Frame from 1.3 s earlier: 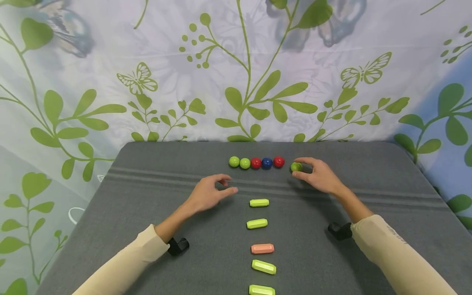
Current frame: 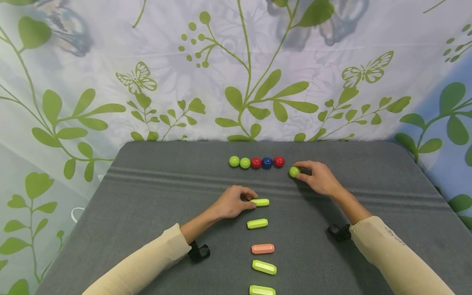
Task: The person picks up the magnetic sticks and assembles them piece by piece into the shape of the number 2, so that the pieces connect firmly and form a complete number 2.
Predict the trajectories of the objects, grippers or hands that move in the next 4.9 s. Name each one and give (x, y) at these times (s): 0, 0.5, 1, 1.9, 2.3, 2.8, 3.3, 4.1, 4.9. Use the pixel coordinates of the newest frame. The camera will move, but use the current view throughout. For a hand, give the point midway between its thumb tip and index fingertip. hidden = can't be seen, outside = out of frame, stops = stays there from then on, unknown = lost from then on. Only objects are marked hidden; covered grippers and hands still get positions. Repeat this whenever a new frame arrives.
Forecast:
green magnetic ball: (294, 172) (295, 173) (295, 174) (277, 190) stops
lime green magnetic stick: (260, 202) (259, 202) (259, 203) (260, 202) (260, 202) (260, 202) (260, 198) (263, 190) (262, 190)
left hand: (260, 203) (260, 204) (260, 204) (260, 204) (260, 204) (259, 203) (260, 200) (263, 189) (261, 191)
right hand: (300, 171) (299, 171) (299, 173) (279, 191) stops

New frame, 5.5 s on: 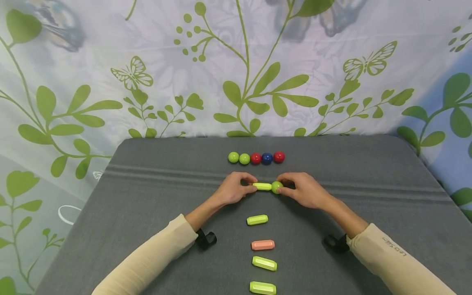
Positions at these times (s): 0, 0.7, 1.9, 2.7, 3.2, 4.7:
green magnetic ball: (233, 157) (233, 157) (233, 157) (234, 157) (233, 157) (244, 178)
left hand: (260, 186) (243, 170) (234, 156) (237, 156) (237, 157) (247, 179)

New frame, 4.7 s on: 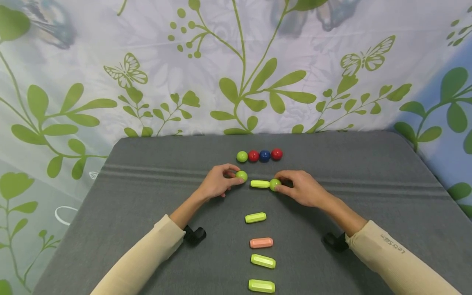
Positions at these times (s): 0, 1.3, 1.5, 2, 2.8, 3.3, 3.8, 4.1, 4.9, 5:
lime green magnetic stick: (255, 217) (255, 217) (255, 217) (255, 217) (255, 217) (255, 217) (255, 217) (255, 217) (275, 218) (275, 218)
right hand: (277, 186) (277, 185) (277, 185) (277, 185) (278, 184) (272, 196) (260, 216) (260, 217) (277, 218) (276, 218)

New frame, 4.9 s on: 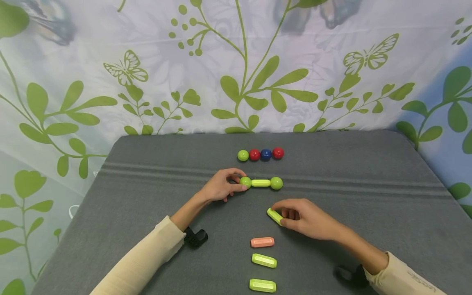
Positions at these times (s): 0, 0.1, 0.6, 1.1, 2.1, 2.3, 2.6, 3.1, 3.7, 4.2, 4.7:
lime green magnetic stick: (276, 217) (276, 217) (274, 220) (274, 213) (283, 196) (283, 196) (283, 196) stops
right hand: (278, 217) (277, 217) (274, 219) (275, 211) (286, 194) (286, 194) (285, 195) (282, 199) stops

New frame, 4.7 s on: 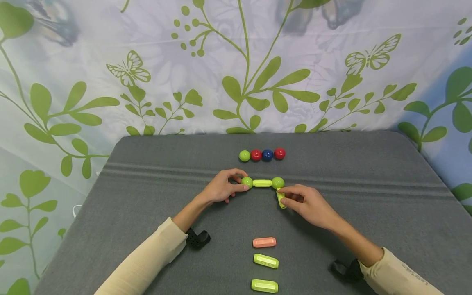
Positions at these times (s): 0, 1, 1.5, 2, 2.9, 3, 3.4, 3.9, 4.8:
red magnetic ball: (280, 153) (280, 153) (279, 154) (280, 154) (281, 160) (282, 161) (283, 167) (281, 177) (288, 208)
right hand: (284, 198) (287, 155) (283, 153) (284, 153) (285, 158) (286, 160) (288, 166) (286, 178) (290, 209)

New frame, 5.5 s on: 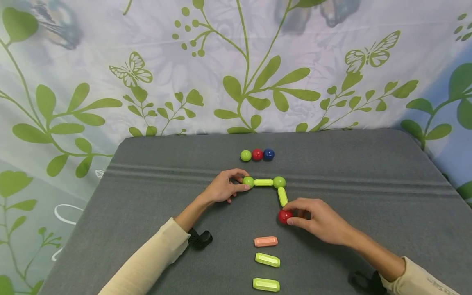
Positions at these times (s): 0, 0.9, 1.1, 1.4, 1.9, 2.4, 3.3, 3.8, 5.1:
left hand: (253, 183) (253, 183) (253, 183) (253, 183) (253, 183) (252, 181) (264, 236) (267, 246) (264, 241)

